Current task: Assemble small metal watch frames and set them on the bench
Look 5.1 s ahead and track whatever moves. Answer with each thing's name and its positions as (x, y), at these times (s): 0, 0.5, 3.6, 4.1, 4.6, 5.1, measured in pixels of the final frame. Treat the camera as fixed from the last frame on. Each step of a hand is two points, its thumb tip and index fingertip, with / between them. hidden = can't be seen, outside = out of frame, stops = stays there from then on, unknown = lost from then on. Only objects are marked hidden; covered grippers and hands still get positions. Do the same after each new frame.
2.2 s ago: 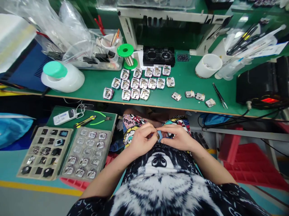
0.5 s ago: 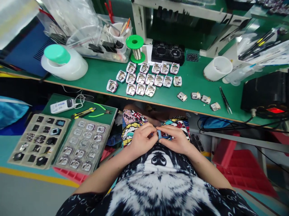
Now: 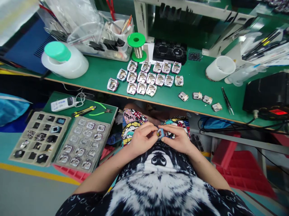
blue and silver watch frame: (161, 133) (161, 132) (165, 134) (165, 130) (161, 125) (158, 126)
black metal tweezers: (228, 101) (228, 101) hidden hidden hidden (206, 129)
left hand: (156, 131)/(159, 133) (155, 130)/(158, 133) (163, 129)/(172, 128) (163, 124)/(171, 123) (159, 119)/(167, 119) (156, 118)/(164, 119)

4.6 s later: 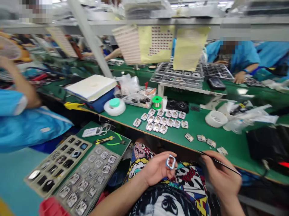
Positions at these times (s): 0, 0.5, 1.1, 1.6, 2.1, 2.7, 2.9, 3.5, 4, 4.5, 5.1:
black metal tweezers: hidden (209, 169) (192, 184) (190, 184) (190, 184) (192, 184) (195, 185) (197, 179) (188, 173) (189, 178) (190, 177)

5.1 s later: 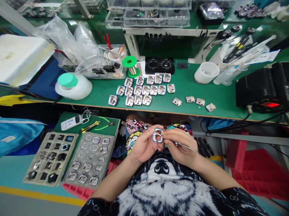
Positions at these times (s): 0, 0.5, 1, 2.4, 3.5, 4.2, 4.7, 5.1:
black metal tweezers: (178, 143) (178, 141) (179, 140) (181, 138) (178, 139) (181, 138) (185, 136) (181, 137)
right hand: (166, 139)/(163, 139) (165, 138)/(163, 138) (168, 137)/(165, 138) (169, 135)/(166, 135) (166, 137)/(163, 137) (170, 136)/(167, 135) (172, 134)/(169, 133) (168, 136)/(166, 135)

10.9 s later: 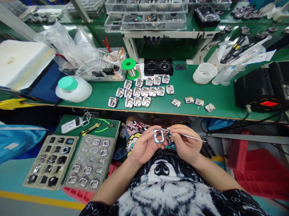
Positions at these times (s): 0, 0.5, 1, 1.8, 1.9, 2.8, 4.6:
black metal tweezers: (186, 136) (187, 136) (181, 137) (182, 137) (183, 136) (188, 134) (228, 129)
left hand: (154, 131)/(161, 129) (154, 130)/(159, 126) (156, 132)/(161, 128) (157, 133)/(161, 127) (157, 133)/(160, 127) (157, 132)/(159, 125) (154, 131)/(156, 125)
right hand: (172, 133)/(170, 132) (173, 134)/(171, 133) (167, 135)/(165, 134) (170, 134)/(168, 133) (171, 134)/(169, 133) (176, 131)/(174, 130) (214, 121)/(215, 120)

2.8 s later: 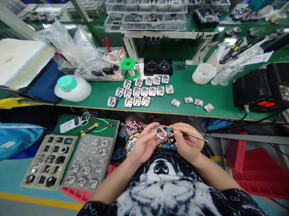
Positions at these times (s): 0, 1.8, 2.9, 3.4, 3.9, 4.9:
black metal tweezers: (187, 134) (226, 128) hidden (185, 135) (183, 136) (187, 129)
right hand: (175, 131)/(173, 129) (213, 121)/(213, 119) unknown

